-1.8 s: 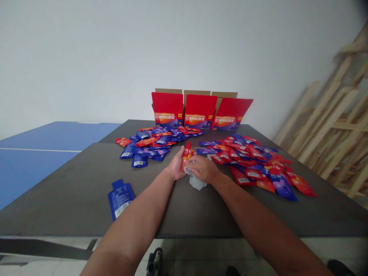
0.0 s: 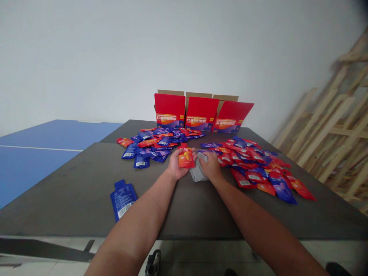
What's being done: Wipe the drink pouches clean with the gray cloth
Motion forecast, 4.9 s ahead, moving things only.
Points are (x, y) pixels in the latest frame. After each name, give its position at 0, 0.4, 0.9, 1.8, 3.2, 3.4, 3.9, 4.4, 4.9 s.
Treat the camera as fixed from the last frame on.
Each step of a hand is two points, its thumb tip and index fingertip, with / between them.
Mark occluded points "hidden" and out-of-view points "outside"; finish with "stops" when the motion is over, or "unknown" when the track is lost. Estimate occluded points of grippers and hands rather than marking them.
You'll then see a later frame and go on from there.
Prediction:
gray cloth: (198, 170) (195, 173) (195, 173) (195, 173) (195, 173) (195, 173) (195, 173) (198, 176) (203, 179)
red drink pouch: (186, 157) (190, 158) (239, 141) hidden hidden hidden hidden hidden hidden
red drink pouch: hidden hidden hidden hidden (191, 152) (182, 152) (169, 153) (170, 153) (182, 159)
blue-purple drink pouch: hidden hidden hidden hidden (191, 156) (198, 153) (189, 159) (181, 163) (178, 161)
left hand: (185, 150)/(193, 149) (187, 151)/(195, 149) (190, 150)/(194, 149) (202, 163)/(203, 157) (200, 156)/(196, 149) (191, 151)/(190, 148) (171, 148)/(171, 147) (169, 149)/(172, 145) (179, 145)/(187, 145)
right hand: (201, 157)/(201, 153) (194, 166)/(189, 156) (240, 143)/(236, 138) (199, 142)/(199, 140) (204, 157)/(199, 152) (192, 164)/(190, 155) (198, 164)/(194, 155) (193, 167)/(193, 156) (198, 171)/(193, 166)

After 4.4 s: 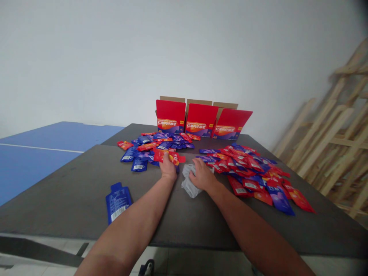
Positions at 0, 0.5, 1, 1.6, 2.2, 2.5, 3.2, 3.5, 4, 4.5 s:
gray cloth: (190, 182) (193, 185) (189, 181) (195, 176) (189, 177) (192, 175) (191, 180) (190, 182) (197, 171) (190, 185)
red drink pouch: (168, 157) (180, 164) (186, 167) (185, 168) (183, 178) (185, 177) (181, 167) (182, 167) (185, 170) (186, 165)
blue-purple drink pouch: (177, 168) (174, 166) (170, 163) stops
left hand: (167, 153)/(170, 149) (177, 150)/(185, 150) (188, 154)/(198, 157) (186, 155)/(195, 159) (194, 161)/(199, 165) (194, 162)/(198, 168) (182, 156)/(191, 153) (184, 156)/(194, 153) (186, 161)/(194, 157) (184, 160)/(189, 156)
right hand: (191, 173)/(191, 161) (195, 177)/(190, 172) (190, 173)/(186, 167) (196, 167)/(194, 160) (192, 166)/(192, 165) (196, 161)/(196, 163) (191, 171)/(190, 167) (189, 173)/(188, 170) (200, 162)/(200, 160) (190, 171)/(187, 166)

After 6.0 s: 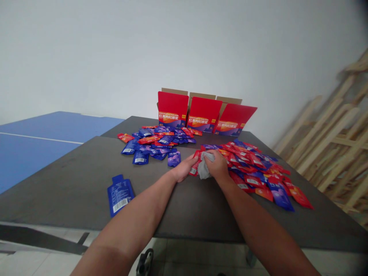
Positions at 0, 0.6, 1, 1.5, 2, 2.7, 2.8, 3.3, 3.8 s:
gray cloth: (204, 166) (195, 180) (199, 170) (206, 164) (192, 177) (202, 167) (205, 168) (194, 177) (197, 175)
red drink pouch: (195, 163) (189, 156) (192, 165) (192, 161) (195, 156) (192, 165) (193, 163) (188, 156) (213, 142)
left hand: (200, 157)/(204, 155) (189, 148)/(197, 153) (197, 156)/(204, 161) (193, 152)/(200, 158) (193, 151)/(203, 161) (198, 165)/(203, 159) (195, 163)/(200, 160) (187, 152)/(192, 152) (194, 152)/(192, 148)
right hand: (205, 155)/(205, 153) (192, 170)/(190, 167) (200, 158)/(199, 156) (207, 152)/(209, 152) (190, 166)/(189, 164) (208, 152)/(209, 153) (207, 153)/(207, 155) (193, 168)/(193, 153) (219, 149)/(216, 143)

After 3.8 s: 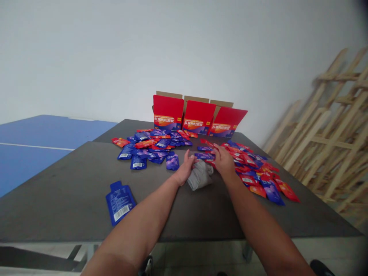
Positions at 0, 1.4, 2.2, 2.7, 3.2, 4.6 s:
gray cloth: (200, 176) (200, 176) (200, 176) (197, 174) (195, 181) (197, 174)
blue-purple drink pouch: hidden hidden (192, 157) (179, 154) (186, 158) (190, 167)
left hand: (192, 155)/(189, 150) (199, 163)/(198, 154) (193, 154)/(194, 154) (173, 148)/(182, 149) (183, 149)/(195, 154) (192, 155)/(200, 164)

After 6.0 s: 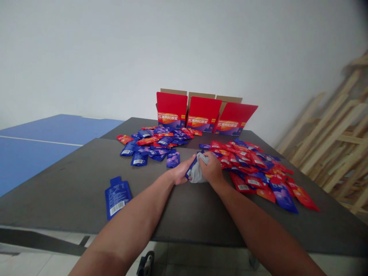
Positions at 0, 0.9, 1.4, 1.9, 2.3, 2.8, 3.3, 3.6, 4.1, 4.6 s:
gray cloth: (197, 169) (197, 174) (199, 173) (207, 165) (195, 182) (199, 170) (204, 166) (189, 184) (200, 168) (198, 173)
blue-purple drink pouch: (191, 168) (184, 154) (194, 155) (195, 162) (188, 158) (191, 168) (192, 162) (190, 157) (192, 167) (185, 158)
left hand: (197, 156)/(201, 165) (188, 152)/(188, 149) (198, 159)/(199, 154) (198, 162)/(201, 157) (188, 150)/(197, 157) (196, 155)/(206, 162) (191, 151)/(199, 159) (188, 150)/(196, 161) (198, 156)/(207, 163) (185, 149)/(193, 149)
right hand: (200, 158)/(200, 158) (198, 162)/(198, 161) (198, 162)/(198, 161) (209, 151)/(211, 153) (190, 171)/(188, 169) (201, 155)/(201, 155) (207, 151)/(209, 152) (185, 173)/(186, 171) (205, 153)/(205, 153) (201, 158)/(203, 155)

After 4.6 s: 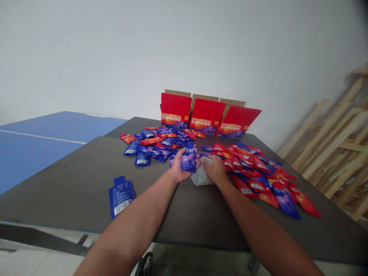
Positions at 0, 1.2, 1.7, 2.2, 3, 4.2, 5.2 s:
gray cloth: (201, 174) (197, 186) (197, 186) (197, 186) (197, 186) (194, 178) (207, 167)
blue-purple drink pouch: (172, 159) (172, 159) (171, 159) (176, 151) (200, 157) (189, 156) (195, 163)
left hand: (189, 149)/(197, 151) (205, 161)/(204, 155) (207, 178)/(209, 163) (207, 177)/(213, 168) (202, 158)/(206, 157) (185, 148)/(196, 150) (194, 157)/(202, 158)

